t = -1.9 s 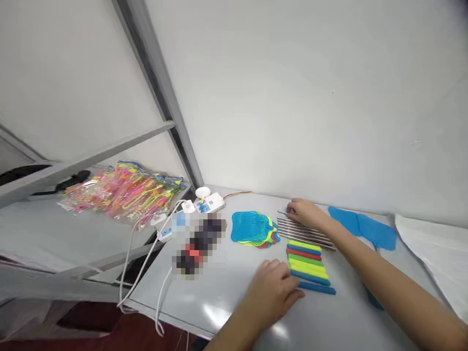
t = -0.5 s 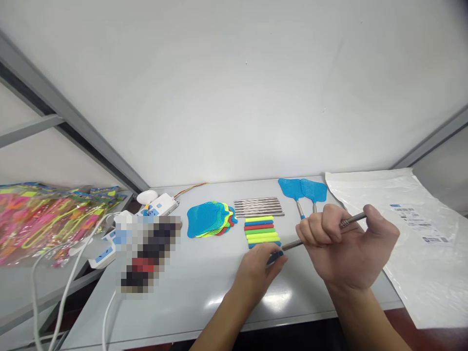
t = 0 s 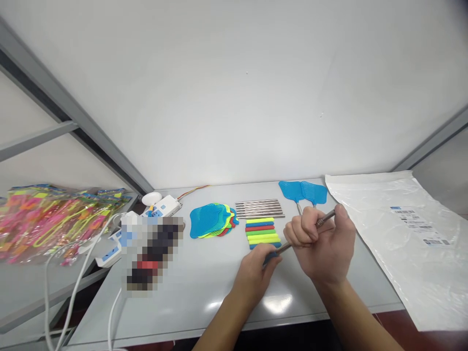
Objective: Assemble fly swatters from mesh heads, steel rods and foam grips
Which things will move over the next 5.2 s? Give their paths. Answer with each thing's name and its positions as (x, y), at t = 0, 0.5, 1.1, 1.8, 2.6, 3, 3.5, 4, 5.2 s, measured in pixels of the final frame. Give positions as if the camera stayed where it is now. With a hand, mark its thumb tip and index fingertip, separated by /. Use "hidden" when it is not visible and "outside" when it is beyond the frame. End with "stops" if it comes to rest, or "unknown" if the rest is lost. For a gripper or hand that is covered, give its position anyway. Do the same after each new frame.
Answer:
telescopic steel rod: (306, 233) (260, 248) (219, 260) (215, 261) (217, 263) (218, 263) (206, 269) (167, 247) (151, 257)
blue foam grip: (268, 259) (244, 267) hidden hidden hidden hidden hidden (186, 265) (176, 279)
left hand: (277, 258)/(276, 252) (253, 259)/(255, 254) (233, 263)/(242, 249) (237, 268)/(243, 254) (235, 269)/(241, 261) (235, 270)/(241, 255) (227, 268)/(230, 252) (183, 249)/(191, 241) (161, 255)/(171, 264)
right hand: (338, 201)/(322, 240) (259, 228)/(262, 256) (202, 247)/(224, 268) (199, 252)/(219, 268) (201, 254)/(220, 266) (203, 253)/(220, 267) (187, 271)/(201, 278) (204, 212)/(205, 215) (198, 210)/(202, 203)

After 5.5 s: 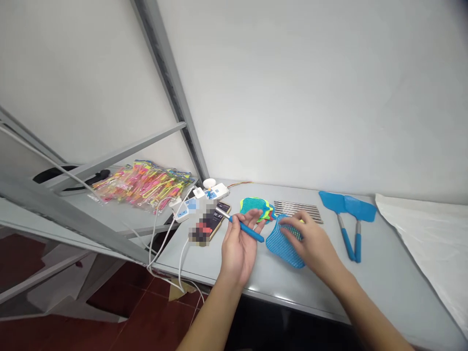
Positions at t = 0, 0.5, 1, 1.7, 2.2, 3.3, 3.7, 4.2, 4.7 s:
telescopic steel rod: (226, 215) (257, 210) (260, 219) (305, 248) (304, 246) (309, 245) (306, 237) (307, 234) (307, 229)
blue foam grip: (249, 231) (286, 234) (267, 238) hidden hidden (283, 270) hidden hidden hidden
blue mesh swatter head: (286, 243) (300, 255) (326, 234) (343, 224) (348, 224) (336, 213) (341, 208) (332, 204) (329, 199)
left hand: (238, 215)/(245, 221) (275, 217)/(282, 227) (273, 229)/(276, 231) (294, 252)/(293, 257) (294, 251)/(294, 254) (303, 246)/(308, 272) (298, 244)/(295, 253) (305, 239)/(305, 261) (308, 236)/(307, 251)
right hand: (284, 228)/(280, 223) (301, 249)/(298, 256) (340, 225)/(342, 211) (358, 226)/(353, 225) (361, 227)/(357, 226) (347, 212)/(342, 213) (350, 207)/(348, 209) (338, 205)/(337, 218) (322, 208)/(318, 220)

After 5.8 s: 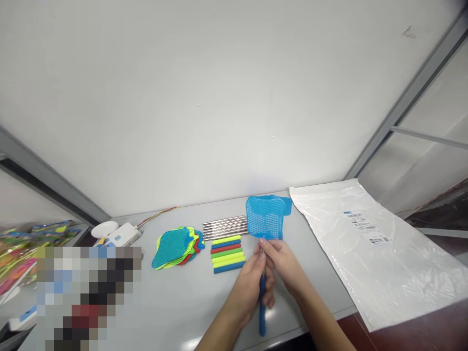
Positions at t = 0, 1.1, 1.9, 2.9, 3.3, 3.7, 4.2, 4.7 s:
telescopic steel rod: (263, 257) (262, 241) (290, 235) (303, 222) (291, 223) (273, 239) (242, 258) (216, 267)
blue foam grip: (263, 304) (223, 337) (218, 320) (188, 297) (201, 287) (175, 297) (166, 305) (183, 297)
blue mesh swatter head: (265, 217) (282, 193) (351, 165) (393, 160) (369, 163) (359, 191) (307, 215) (257, 229)
left hand: (265, 255)/(271, 267) (247, 276)/(249, 300) (240, 297)/(232, 324) (201, 288)/(199, 306) (212, 281)/(214, 296) (187, 290)/(193, 300) (180, 297)/(186, 307) (192, 289)/(200, 298)
right hand: (263, 237)/(258, 251) (259, 241)/(258, 255) (303, 215)/(296, 227) (297, 216)/(288, 228) (247, 247)/(230, 247) (301, 211)/(285, 210) (301, 213)/(283, 211) (265, 225)/(253, 221)

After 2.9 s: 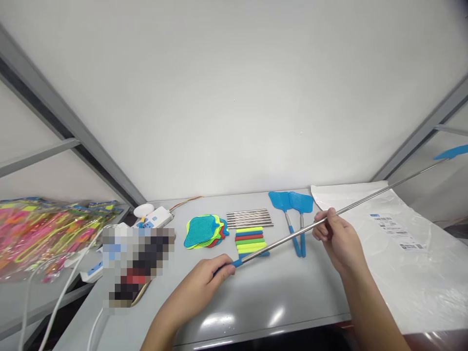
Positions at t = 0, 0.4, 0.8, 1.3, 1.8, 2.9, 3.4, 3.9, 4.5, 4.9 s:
telescopic steel rod: (336, 214) (323, 214) (303, 228) (271, 243) (248, 247) (289, 233) (289, 217) (281, 214) stops
blue foam grip: (223, 270) (234, 263) (212, 269) (205, 274) (219, 269) (278, 263) (300, 246) (293, 243) (289, 239) (291, 237)
blue mesh swatter head: (453, 153) (422, 156) (407, 185) (341, 207) (287, 217) (303, 196) (280, 193) (271, 193) (268, 192) (268, 199)
assembled blue fly swatter: (301, 219) (301, 219) (301, 219) (301, 219) (301, 219) (301, 219) (301, 219) (301, 219) (301, 219) (313, 212)
left hand: (235, 263)/(232, 279) (245, 258)/(245, 272) (223, 264)/(225, 274) (217, 269)/(220, 279) (227, 263)/(233, 273) (279, 248)/(288, 266) (246, 244)/(249, 244) (264, 250)/(267, 251) (294, 244)/(298, 241) (298, 242)/(301, 241)
right hand: (328, 209)/(317, 219) (278, 232)/(260, 231) (331, 205)/(314, 203) (330, 207)/(311, 204) (295, 214)/(282, 210) (284, 240)/(272, 243) (293, 220)/(291, 219) (283, 217)/(282, 218) (285, 221)/(280, 221) (292, 225)/(284, 222)

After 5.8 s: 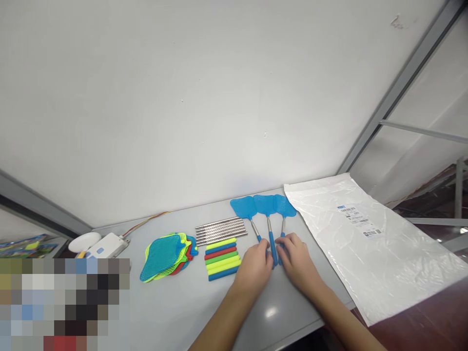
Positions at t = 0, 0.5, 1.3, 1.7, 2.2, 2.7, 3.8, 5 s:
blue foam grip: (265, 250) (269, 259) stops
telescopic steel rod: hidden (216, 224) (214, 230) (209, 215) (175, 316) (144, 324) outside (132, 337)
blue foam grip: (223, 273) (223, 273) (219, 295) (206, 312) (191, 313) (190, 319) (179, 327) outside
left hand: (269, 252)/(272, 252) (251, 270)/(257, 273) (214, 301)/(211, 301) (214, 314)/(209, 308) (205, 309)/(207, 305) (208, 310)/(210, 300) (186, 325)/(201, 321) (72, 308)/(132, 288)
right hand: (280, 246)/(276, 243) (282, 255)/(277, 250) (211, 227)/(212, 230) (213, 214)/(213, 211) (214, 259)/(210, 299) (187, 267)/(189, 304) (171, 262)/(164, 301) (198, 251)/(184, 286)

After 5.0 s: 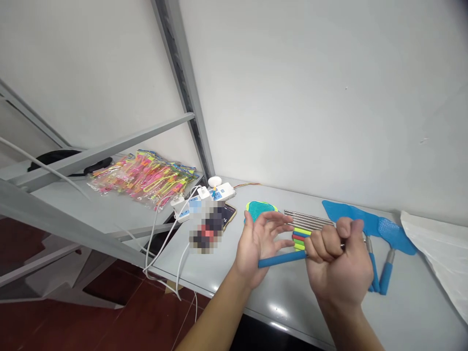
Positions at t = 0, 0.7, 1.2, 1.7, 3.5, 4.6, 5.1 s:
telescopic steel rod: (335, 247) (337, 266) (269, 239) (246, 233) (277, 250) (290, 261) (316, 243)
blue foam grip: (282, 258) (281, 276) (255, 273) (242, 275) (262, 277) (274, 283) (291, 277)
blue mesh swatter head: (260, 210) (260, 210) (260, 210) (258, 215) hidden (322, 234) (351, 216)
left hand: (249, 209)/(281, 218) (243, 222)/(284, 242) (254, 250)/(269, 259) (245, 245)/(252, 262) (275, 259)/(276, 273) (288, 272)/(293, 283) (324, 249)/(322, 263)
right hand: (359, 219)/(343, 238) (354, 235)/(342, 265) (266, 219)/(262, 233) (256, 217)/(264, 201) unknown

